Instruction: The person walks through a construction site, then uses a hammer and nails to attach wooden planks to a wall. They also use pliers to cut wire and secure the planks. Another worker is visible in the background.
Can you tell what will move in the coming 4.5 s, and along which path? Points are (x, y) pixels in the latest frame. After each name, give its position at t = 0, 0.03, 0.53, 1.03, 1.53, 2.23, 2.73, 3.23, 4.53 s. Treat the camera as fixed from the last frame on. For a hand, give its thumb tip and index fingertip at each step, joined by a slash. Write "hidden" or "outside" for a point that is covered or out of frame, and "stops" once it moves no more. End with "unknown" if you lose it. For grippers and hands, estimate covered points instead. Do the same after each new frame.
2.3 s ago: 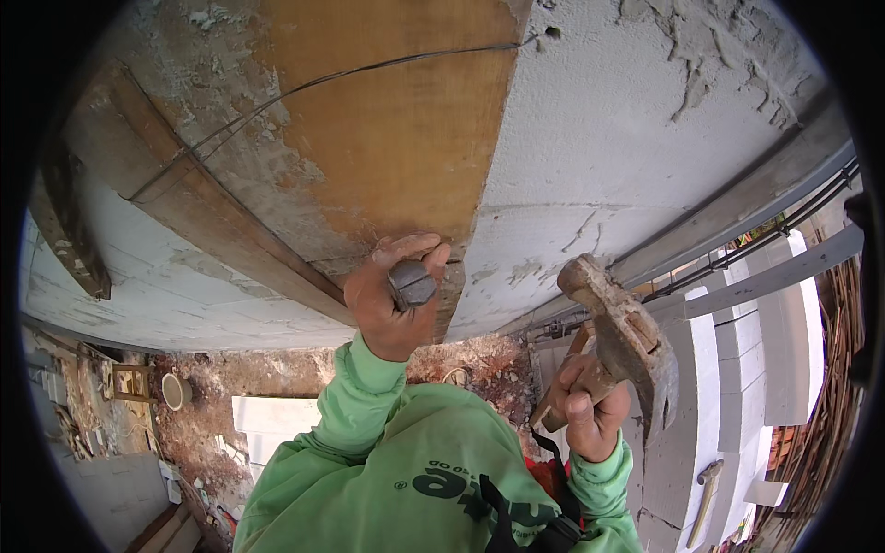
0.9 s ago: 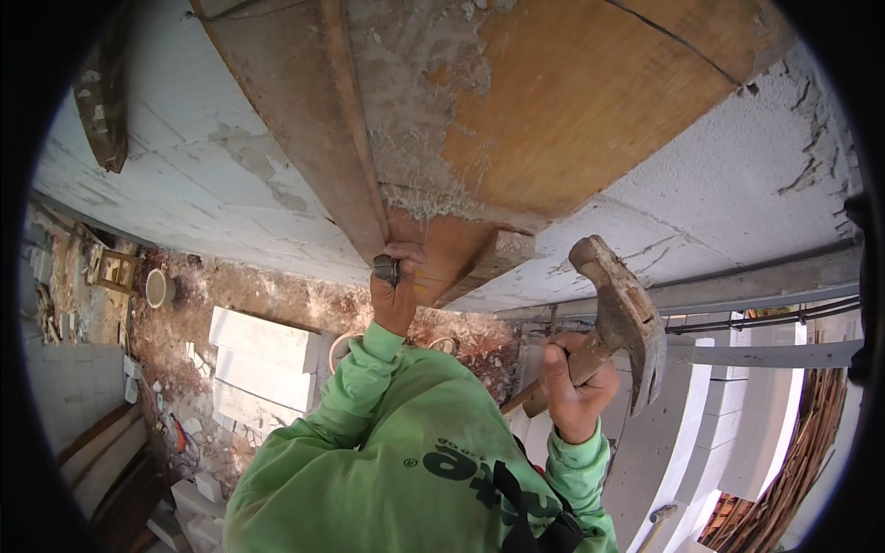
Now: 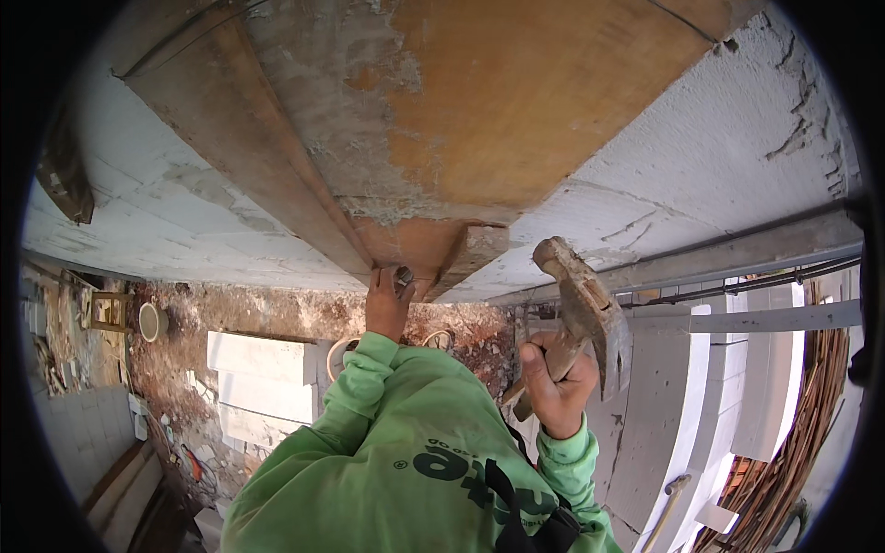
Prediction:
claw hammer with wooden handle: (574, 332) (574, 332) (561, 328) (646, 349) (644, 345) (663, 325) (726, 419) (648, 301) (676, 324)
small steel nail: hidden hidden (470, 284) (518, 213) (552, 228) (554, 213) stops
left hand: (416, 283)/(400, 274) (414, 283)/(399, 275) (493, 301)/(482, 280) (510, 234)/(512, 222) (523, 226)/(539, 202) (532, 220)/(536, 200) (531, 219)/(535, 198) (532, 221)/(534, 201) (523, 218)/(530, 197)
right hand: (525, 350)/(528, 350) (525, 349)/(528, 350) (521, 346)/(532, 325) (581, 380)/(594, 341) (594, 415)/(625, 360) (634, 411)/(641, 356) (648, 430)/(652, 383) (640, 389)/(640, 373) (651, 403)/(653, 355)

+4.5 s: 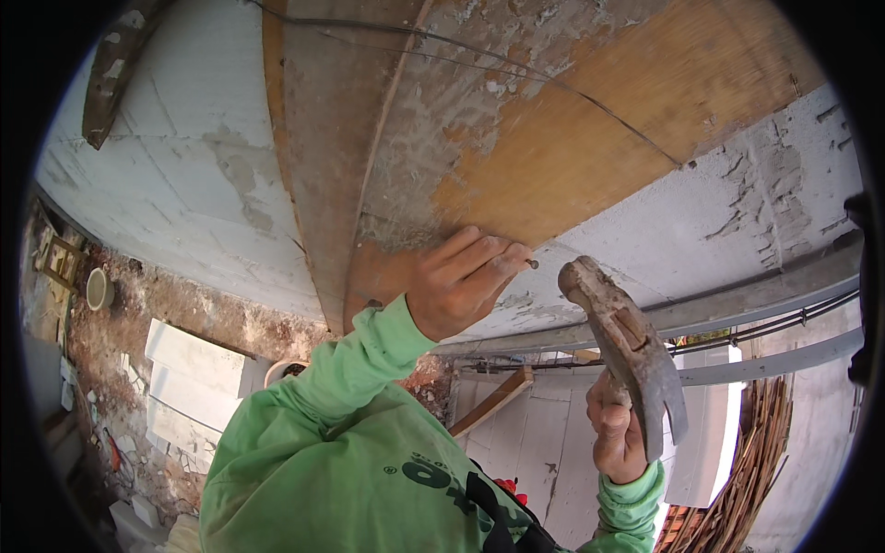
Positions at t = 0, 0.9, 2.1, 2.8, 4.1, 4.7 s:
claw hammer with wooden handle: (622, 359) (631, 390) (571, 332) (585, 343) (606, 344) (612, 384)
left hand: (507, 266)/(519, 249) (512, 266)/(520, 253) (510, 264)/(514, 252) (506, 265)/(515, 253) (492, 267)/(493, 255) (456, 249)/(427, 281)
right hand: (603, 417)/(601, 387) (573, 402)/(583, 377) (562, 387)/(568, 380) (558, 397)/(568, 374) (588, 394)/(575, 387) (567, 400)/(571, 376)

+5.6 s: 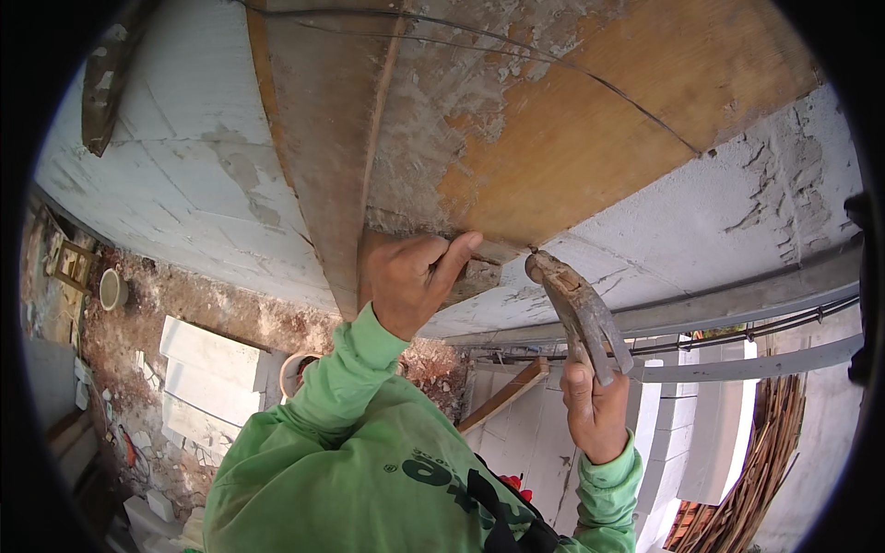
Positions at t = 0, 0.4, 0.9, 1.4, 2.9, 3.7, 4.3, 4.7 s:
claw hammer with wooden handle: (581, 321) (588, 319) (623, 375) (574, 322) (499, 416) (389, 398) (379, 401) (356, 368)
yellow-handled cutting pliers: hidden hidden hidden hidden (388, 302) (393, 387) (458, 372) (460, 325)
left hand: (469, 241)/(440, 271) (471, 241)/(441, 268) (473, 245)/(444, 269) (465, 244)/(439, 266) (315, 297)/(331, 269) (405, 392)/(401, 375) (355, 346)/(364, 352) (356, 320)/(353, 330)
right hand: (574, 376)/(571, 372) (573, 370)/(568, 364) (591, 389)/(578, 386) (557, 365)/(556, 356) (482, 431)/(483, 429) (429, 412)/(415, 385) (442, 397)/(442, 403) (437, 315)/(443, 324)

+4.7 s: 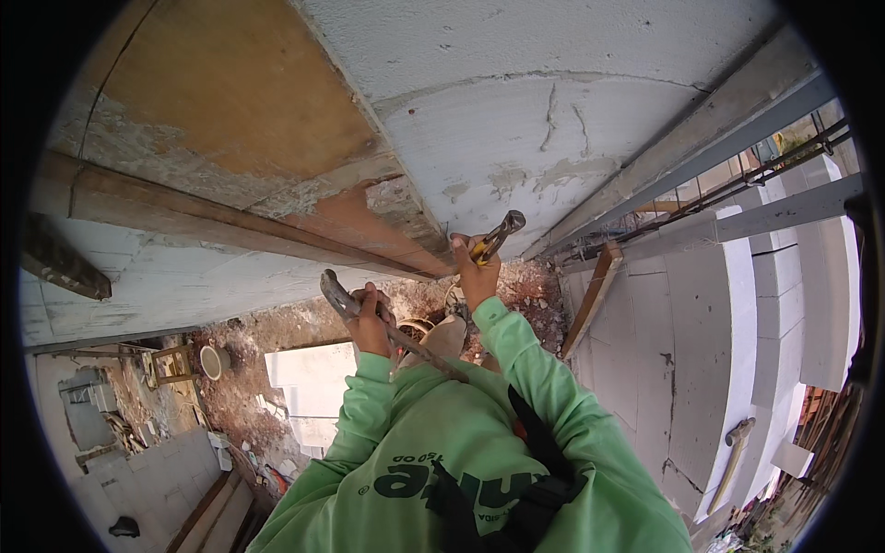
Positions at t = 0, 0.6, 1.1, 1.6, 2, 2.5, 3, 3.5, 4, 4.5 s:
claw hammer with wooden handle: (390, 332) (403, 318) (430, 294) (434, 297) (431, 297) (430, 323) (477, 342) (528, 440) (514, 428) (526, 420)
yellow-handled cutting pliers: (487, 245) (484, 242) (481, 285) (469, 274) (470, 273) (518, 302) (498, 346) (544, 437) (529, 416) (540, 408)
left hand: (371, 288)/(373, 297) (381, 269)/(386, 274) (406, 253)/(410, 251) (411, 255)/(415, 255) (412, 256)/(415, 256) (401, 278)/(408, 286) (475, 312)/(477, 320) (423, 264)/(431, 263) (457, 256)/(429, 267) (399, 262)/(402, 254)
right hand: (456, 245)/(467, 251) (454, 236)/(465, 243) (483, 298)/(487, 278) (471, 286)/(471, 263) (467, 281)/(477, 289) (507, 304)/(514, 318) (477, 369)/(485, 366) (520, 449)/(521, 455) (506, 431)/(507, 432) (519, 425)/(519, 429)

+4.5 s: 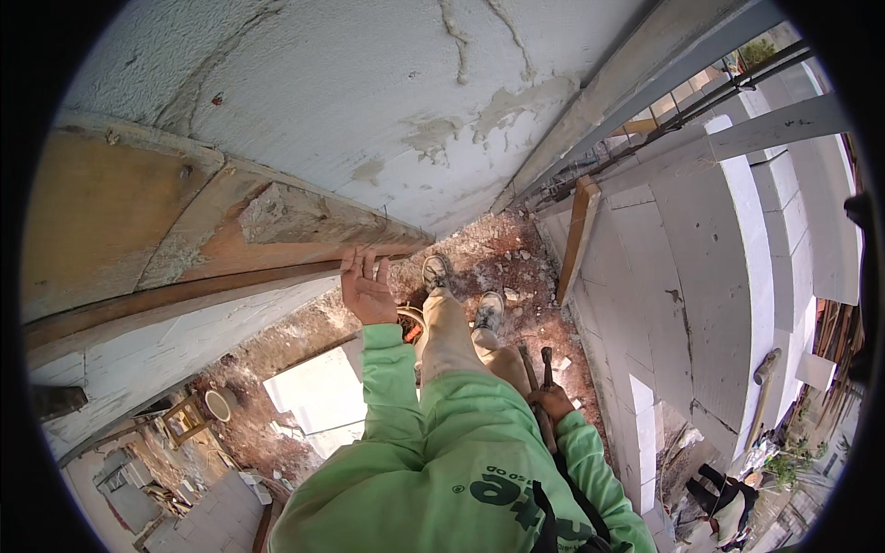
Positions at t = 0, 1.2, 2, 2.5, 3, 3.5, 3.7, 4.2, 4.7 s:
claw hammer with wooden handle: (535, 390) (539, 374) (539, 370) (536, 380) (542, 357) (563, 360) (558, 350) (536, 372) (479, 367)
yellow-handled cutting pliers: (548, 373) (550, 355) (549, 349) (543, 354) (550, 342) (533, 344) (526, 344) (509, 346) (451, 357)
left hand: (349, 262)/(352, 251) (356, 207)/(316, 248) (357, 212)/(314, 260) (336, 203)/(295, 251) (340, 251)/(355, 252) (351, 262)/(355, 258) (384, 305)/(390, 305) (437, 443)/(443, 442) (455, 450)/(461, 448)
right hand: (529, 397)/(531, 401) (534, 377)/(536, 383) (533, 374)/(535, 378) (529, 377)/(532, 383) (538, 364)/(539, 367) (546, 352)/(548, 353) (538, 343)/(542, 346) (510, 372)/(516, 374) (464, 375)/(467, 371)

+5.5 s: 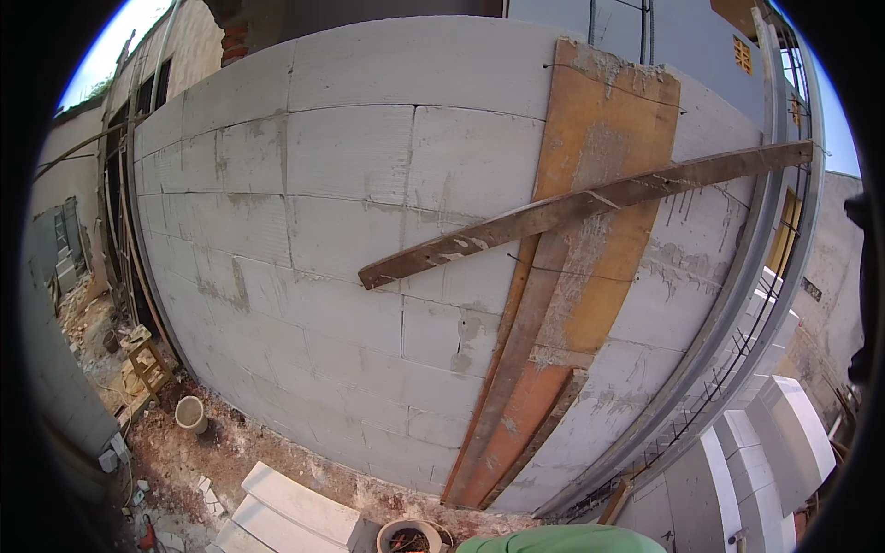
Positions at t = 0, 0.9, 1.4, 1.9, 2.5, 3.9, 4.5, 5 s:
claw hammer with wooden handle: hidden hidden (285, 500) hidden hidden hidden (104, 320) hidden
yellow-handled cutting pliers: hidden hidden (283, 495) (251, 479) hidden hidden (104, 319) hidden
left hand: outside outside outside outside (93, 412)/(95, 417) (83, 365)/(84, 368) (78, 365)/(79, 368) (59, 331)/(59, 334)
right hand: outside/(457, 549) outside/(429, 540) (293, 507)/(298, 492) (253, 487)/(266, 480) (184, 433)/(198, 430) (120, 346)/(126, 346) (102, 321)/(107, 320) (89, 321)/(95, 323)

